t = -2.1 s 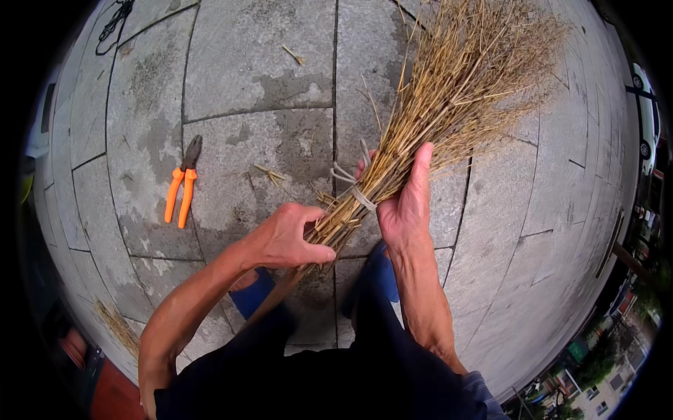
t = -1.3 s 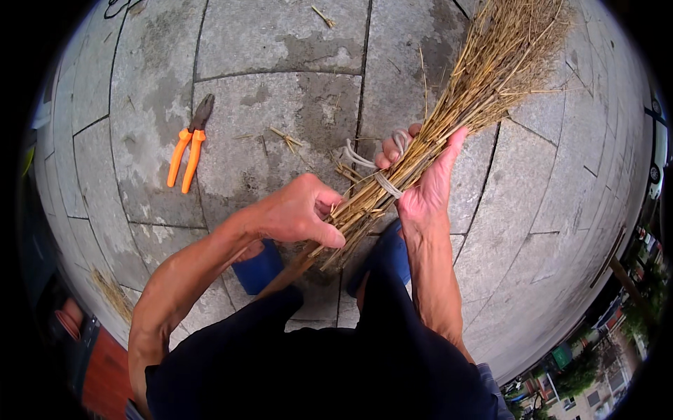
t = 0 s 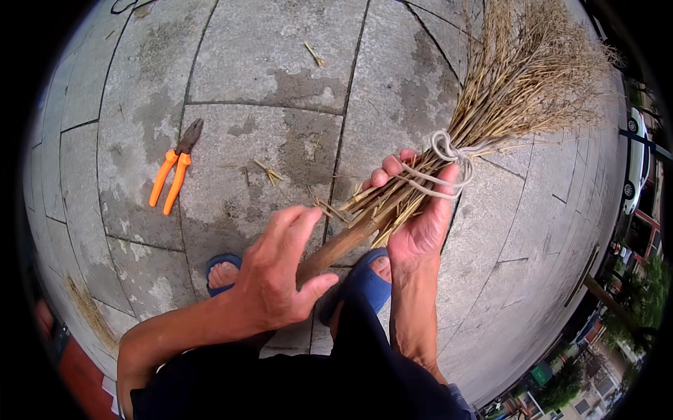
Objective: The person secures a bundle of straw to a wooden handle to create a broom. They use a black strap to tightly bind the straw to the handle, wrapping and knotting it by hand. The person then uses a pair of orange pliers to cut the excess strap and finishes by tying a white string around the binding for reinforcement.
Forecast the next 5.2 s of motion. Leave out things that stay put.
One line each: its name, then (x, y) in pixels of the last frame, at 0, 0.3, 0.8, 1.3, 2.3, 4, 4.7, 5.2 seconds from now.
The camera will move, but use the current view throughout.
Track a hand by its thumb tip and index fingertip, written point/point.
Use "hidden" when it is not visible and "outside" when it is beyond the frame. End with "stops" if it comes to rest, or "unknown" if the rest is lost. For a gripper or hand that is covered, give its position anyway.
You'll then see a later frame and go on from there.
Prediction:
straw broom with wooden handle: (376, 215) (371, 202) (360, 198) (397, 208) (369, 172) (357, 170) (353, 192) (390, 204)
orange-handled pliers: (177, 162) (177, 162) (177, 162) (177, 162) (177, 162) (184, 161) (261, 201) (222, 183)
left hand: (333, 278)/(324, 222) (317, 268)/(312, 253) (311, 260)/(299, 251) (334, 260)/(319, 249) (256, 191)/(240, 177) (194, 197)/(170, 161) (247, 241)/(252, 212) (212, 173)/(212, 126)
right hand: (458, 167)/(409, 154) (455, 168)/(406, 139) (392, 178)/(384, 162) (430, 178)/(422, 172) (416, 204)/(451, 148) (368, 203)/(375, 170) (363, 220)/(361, 204) (410, 234)/(414, 207)

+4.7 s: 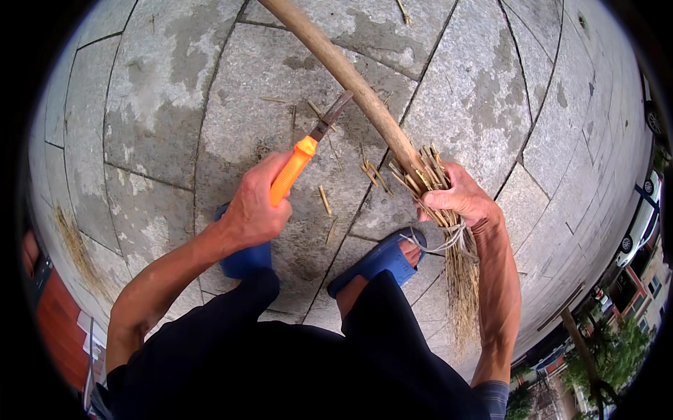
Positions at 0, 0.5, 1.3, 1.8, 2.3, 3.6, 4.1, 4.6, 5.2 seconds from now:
straw broom with wooden handle: (412, 166) (439, 188) (412, 139) (406, 150) (369, 184) (425, 121) (197, 44) hidden hidden
orange-handled pliers: (305, 149) (262, 119) stops
left hand: (277, 192)/(290, 159) (267, 101)/(291, 41) (259, 188)/(241, 187) (238, 217)/(223, 231) (308, 262)/(302, 251) (233, 247)/(212, 239) unknown
right hand: (420, 199)/(414, 181) (461, 226)/(470, 199) (562, 158)/(530, 122) (573, 181)/(547, 120) (567, 133)/(555, 110) (662, 177)/(637, 147) (561, 125)/(553, 116) (561, 156)/(558, 152) (542, 128)/(535, 126)

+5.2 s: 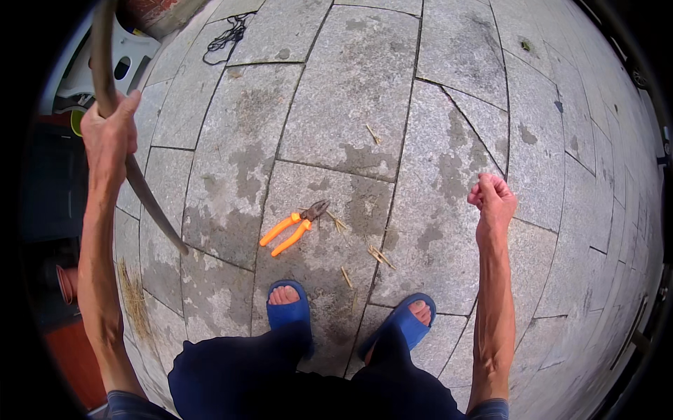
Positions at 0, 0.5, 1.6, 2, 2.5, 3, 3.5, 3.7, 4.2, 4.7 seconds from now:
straw broom with wooden handle: (103, 52) (448, 144) (382, 176) stops
black strap: (224, 41) (224, 41) (224, 41) (224, 41) (215, 46) (210, 64) (199, 128) (257, 128) (294, 174) (339, 180)
left hand: (136, 93)/(125, 113) (310, 148)/(302, 143) (230, 99)/(232, 90) (220, 78)/(222, 68) (222, 75)/(218, 68) (117, 57)/(117, 43) (301, 193)/(310, 172) (348, 210)/(359, 196) (203, 111)/(208, 103) (199, 100)/(199, 88)
right hand: (482, 176)/(477, 178) (449, 239)/(453, 234) (476, 220)/(477, 215) (491, 322)/(493, 319) (479, 357)/(480, 361) (496, 198)/(495, 194) (321, 216)/(337, 145) (323, 254)/(323, 223) (410, 250)/(413, 266) (413, 225)/(404, 242)

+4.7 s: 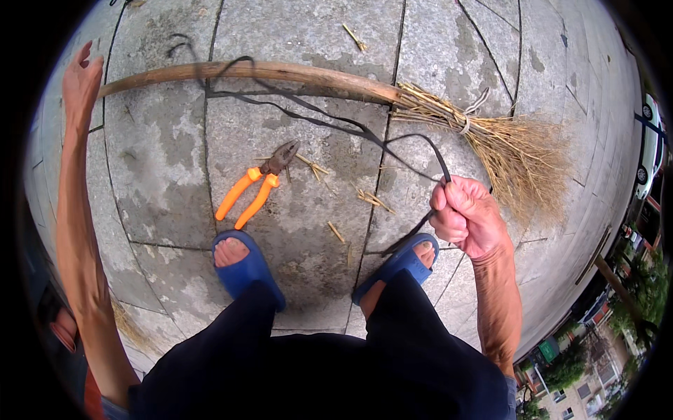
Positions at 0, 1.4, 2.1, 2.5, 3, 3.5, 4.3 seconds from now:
black strap: (352, 128) (319, 130) (367, 132) (464, 183) (434, 238) (403, 222) (389, 215)
left hand: (106, 53)/(105, 39) (324, 217)/(322, 233) (330, 211)/(321, 218) (272, 241)/(266, 247) (156, 223)/(153, 228) (146, 215)/(144, 202) (156, 212)/(156, 213)
right hand: (456, 186)/(442, 208) (398, 137)/(381, 144) (370, 153)/(352, 161) (476, 150)/(449, 160) (540, 230)/(520, 228) (505, 215)/(493, 217) (487, 211)/(481, 210)

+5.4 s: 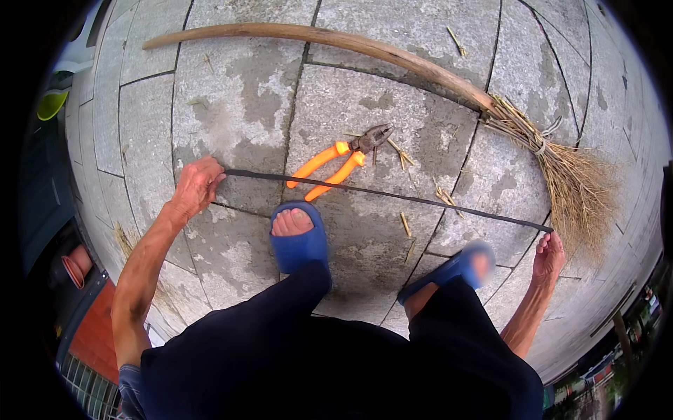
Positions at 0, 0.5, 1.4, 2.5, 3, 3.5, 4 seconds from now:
straw broom with wooden handle: (482, 100) (482, 100) (482, 104) (497, 157) (486, 153) (488, 131) (488, 131)
black strap: (384, 193) (402, 183) (433, 177) (421, 174) (420, 176) (514, 154) (524, 141)
left hand: (218, 176)/(216, 175) (224, 180)/(222, 151) (418, 174)/(404, 195) (484, 156)/(497, 167) (482, 156)/(492, 165) (468, 172)/(466, 183) (466, 179)/(453, 180)
right hand: (555, 232)/(552, 231) (535, 234)/(531, 228) (520, 149)/(527, 113) (504, 226)/(511, 206) (525, 155)/(515, 162) (547, 138)/(539, 144) (555, 116)/(545, 116)

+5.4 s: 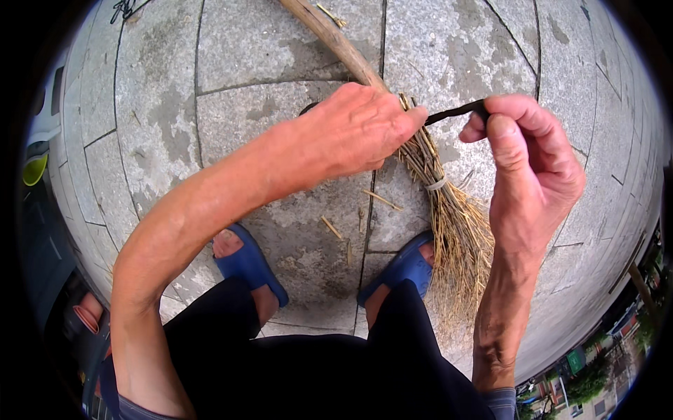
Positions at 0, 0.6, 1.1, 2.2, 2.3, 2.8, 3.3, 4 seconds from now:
straw broom with wooden handle: (373, 82) (373, 82) (373, 82) (463, 231) (341, 158) (356, 192) (418, 168) (467, 111)
black strap: (452, 112) (379, 189) (381, 191) (381, 186) (387, 167) (389, 219) (458, 218) (476, 162)
left hand: (389, 134)/(404, 126) (410, 140)/(401, 134) (416, 137)/(401, 132) (398, 122)/(396, 110) (419, 85)/(407, 74) (410, 117)/(403, 110) (336, 213)/(356, 184) (383, 213)/(359, 219)
right hand: (494, 118)/(490, 97) (383, 250)/(382, 216) (384, 151)/(427, 120) (401, 178)/(404, 170) (389, 192)/(393, 181) (395, 232)/(394, 172) (426, 227)/(431, 188) (462, 169)/(467, 146)

